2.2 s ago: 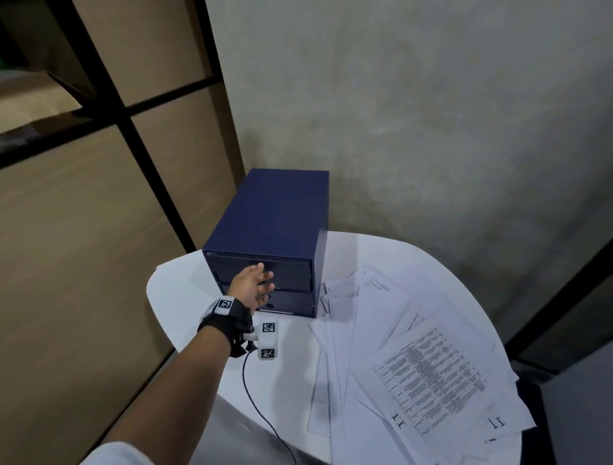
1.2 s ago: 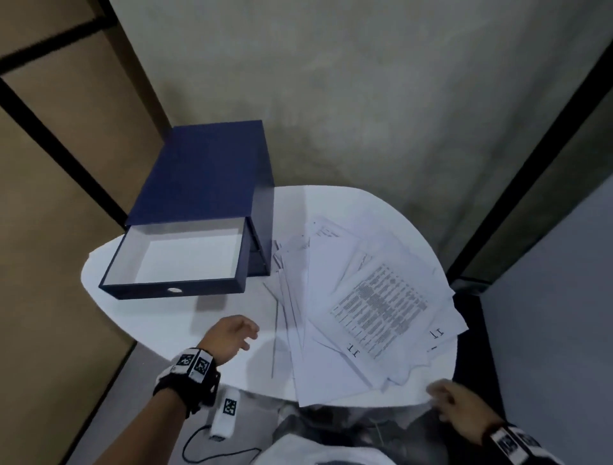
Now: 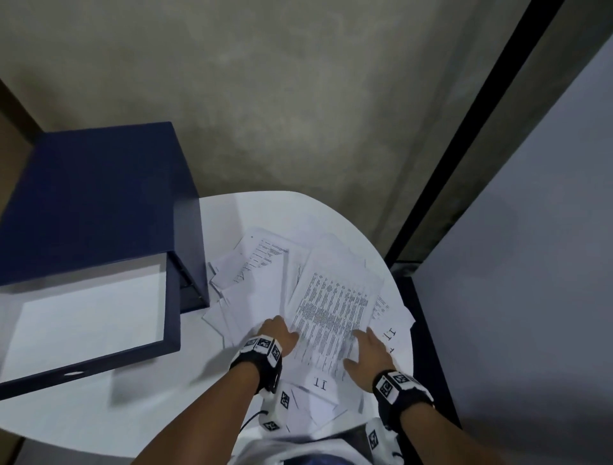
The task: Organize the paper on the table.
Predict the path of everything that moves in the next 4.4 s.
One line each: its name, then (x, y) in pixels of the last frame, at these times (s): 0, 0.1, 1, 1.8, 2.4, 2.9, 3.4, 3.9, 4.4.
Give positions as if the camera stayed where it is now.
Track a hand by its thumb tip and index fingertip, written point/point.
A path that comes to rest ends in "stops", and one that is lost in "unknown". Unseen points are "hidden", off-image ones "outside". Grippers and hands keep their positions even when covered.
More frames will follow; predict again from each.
stack of white paper sheets: (328, 318) (328, 319) (282, 323) (376, 246) (305, 296) (336, 307) (371, 322) (341, 342) (334, 335)
left hand: (299, 330)/(280, 324) (298, 330)/(281, 323) (236, 347)/(228, 337) (232, 341)/(234, 329) (241, 303)/(254, 301) (289, 329)/(290, 315) (254, 339)/(232, 331) (270, 342)/(257, 330) (236, 305)/(238, 293)
right hand: (346, 358)/(354, 328) (347, 354)/(356, 328) (339, 339)/(355, 325) (407, 286)/(408, 276) (342, 320)/(341, 300) (360, 340)/(358, 325) (393, 363)/(395, 348) (381, 368)/(380, 356) (385, 368)/(382, 353)

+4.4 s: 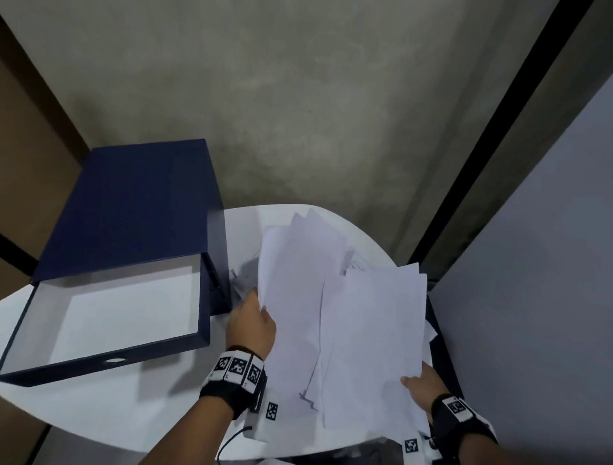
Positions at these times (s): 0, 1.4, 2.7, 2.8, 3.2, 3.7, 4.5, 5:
stack of white paper sheets: (354, 340) (337, 257) (343, 287) (343, 286) (337, 289) (303, 330) (282, 354) (282, 359)
left hand: (262, 306)/(263, 296) (292, 290)/(287, 275) (303, 302)/(287, 280) (303, 301)/(286, 280) (304, 305)/(293, 290) (271, 335)/(263, 332) (248, 362)/(230, 368) (246, 364)/(231, 367)
right hand: (405, 380)/(401, 365) (377, 313)/(379, 298) (376, 321)/(377, 298) (375, 320)/(378, 294) (370, 308)/(376, 289) (374, 315)/(372, 303) (361, 292)/(386, 287) (346, 298)/(363, 287)

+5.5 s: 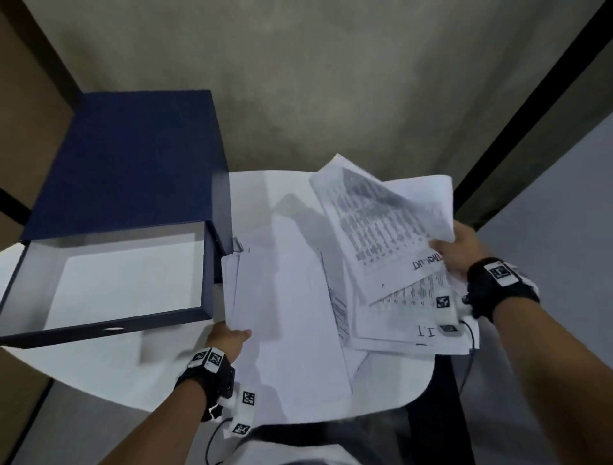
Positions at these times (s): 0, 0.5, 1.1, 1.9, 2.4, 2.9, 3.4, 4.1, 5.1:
stack of white paper sheets: (285, 331) (310, 323) (302, 328) (391, 326) (381, 334) (387, 332) (365, 329) (346, 351) (372, 346)
left hand: (251, 332)/(238, 331) (255, 332)/(244, 332) (264, 318)/(241, 329) (285, 307)/(262, 300) (257, 299)/(252, 295) (261, 279)/(256, 258) (238, 186)/(235, 180) (296, 315)/(297, 295) (290, 290)/(274, 279)
right hand: (430, 243)/(427, 228) (366, 313)/(367, 291) (351, 333)/(353, 308) (412, 332)/(419, 325) (407, 338)/(417, 334) (413, 337)/(426, 337) (396, 327)/(406, 324) (402, 316)/(408, 325) (404, 352)/(413, 337)

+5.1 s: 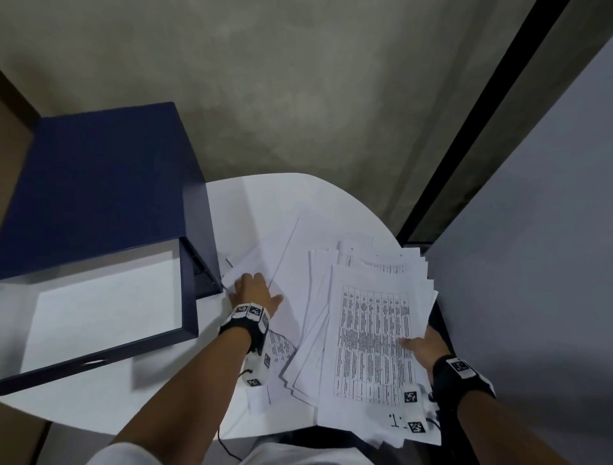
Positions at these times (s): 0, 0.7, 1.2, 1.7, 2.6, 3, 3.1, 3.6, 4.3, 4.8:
stack of white paper sheets: (369, 340) (363, 338) (360, 336) (354, 349) (367, 341) (366, 341) (367, 341) (369, 341) (359, 339) (348, 339)
left hand: (280, 294)/(263, 286) (288, 297)/(261, 279) (272, 284)/(271, 271) (282, 260)/(283, 245) (275, 308)/(259, 289) (275, 291)/(249, 292) (274, 289)/(240, 297) (267, 309)/(258, 304) (256, 206)/(253, 201) (298, 310)/(288, 305)
right hand: (400, 342)/(408, 325) (395, 338)/(397, 324) (391, 335)/(397, 322) (389, 327)/(401, 318) (401, 345)/(409, 330) (399, 345)/(408, 331) (401, 345)/(409, 331) (402, 343)/(408, 329) (400, 343)/(401, 328) (403, 330)/(397, 328)

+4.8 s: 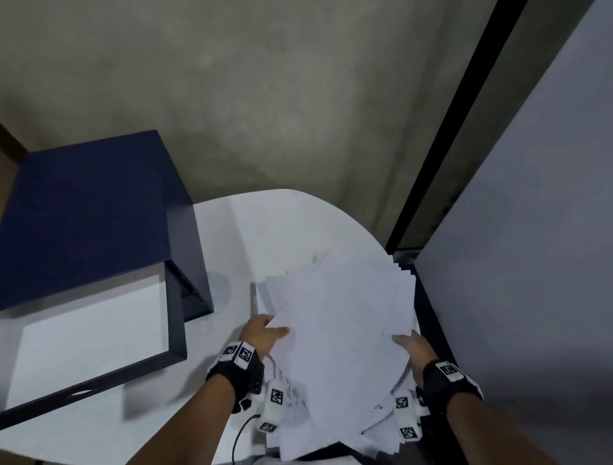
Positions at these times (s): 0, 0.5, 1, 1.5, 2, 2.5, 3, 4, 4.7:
stack of white paper sheets: (340, 350) (340, 350) (341, 353) (332, 349) (338, 344) (342, 240) (335, 255) (326, 257) (325, 261)
left hand: (288, 325)/(279, 320) (278, 310)/(280, 308) (251, 231)/(225, 188) (275, 316)/(259, 295) (294, 335)/(277, 297) (288, 273)/(283, 265) (283, 270)/(266, 272) (290, 276)/(275, 253) (290, 276)/(275, 242)
right hand: (393, 337)/(389, 335) (378, 346)/(390, 334) (373, 354)/(394, 336) (398, 316)/(398, 328) (377, 344)/(384, 316) (380, 289)/(378, 286) (380, 288)/(380, 270) (368, 283)/(376, 261) (369, 289)/(385, 250)

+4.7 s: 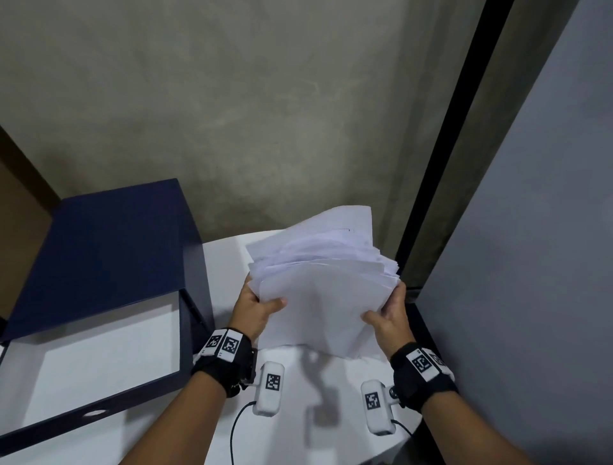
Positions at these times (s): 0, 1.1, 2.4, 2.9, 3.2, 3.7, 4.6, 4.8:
left hand: (291, 302)/(278, 273) (288, 294)/(271, 263) (287, 300)/(280, 276) (288, 287)/(283, 274) (290, 285)/(279, 267) (278, 298)/(270, 269) stops
right hand: (364, 315)/(377, 280) (358, 286)/(378, 267) (385, 257)/(387, 255) (371, 279)/(370, 270) (368, 281)/(374, 260) (364, 304)/(375, 272) (360, 309)/(369, 276) (361, 309)/(369, 277)

